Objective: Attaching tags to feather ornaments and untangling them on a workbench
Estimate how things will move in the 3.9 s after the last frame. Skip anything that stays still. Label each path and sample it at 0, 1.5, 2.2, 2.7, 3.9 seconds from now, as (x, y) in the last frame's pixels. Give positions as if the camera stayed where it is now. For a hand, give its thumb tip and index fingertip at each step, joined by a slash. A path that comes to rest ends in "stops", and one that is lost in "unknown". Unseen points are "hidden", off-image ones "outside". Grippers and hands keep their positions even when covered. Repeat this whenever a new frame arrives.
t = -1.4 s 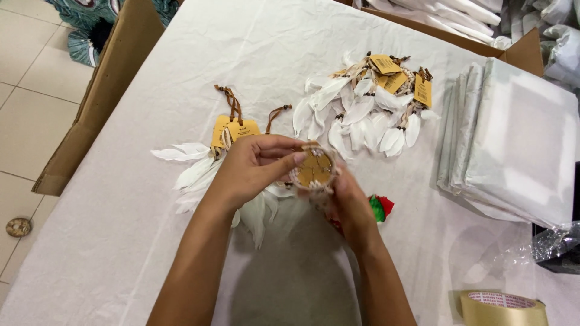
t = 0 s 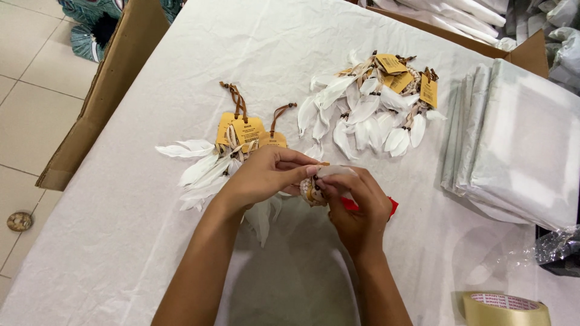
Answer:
small white-feather dreamcatcher with yellow tag: (316, 186) (313, 175) (341, 168) (290, 161) (225, 136)
left hand: (318, 171)/(320, 166) (312, 166)/(310, 155) (319, 163)/(323, 159) (285, 154)/(278, 156) (208, 125)/(213, 115)
right hand: (320, 180)/(323, 177) (323, 182)/(312, 155) (336, 172)/(339, 154) (336, 173)/(332, 151) (342, 173)/(338, 163)

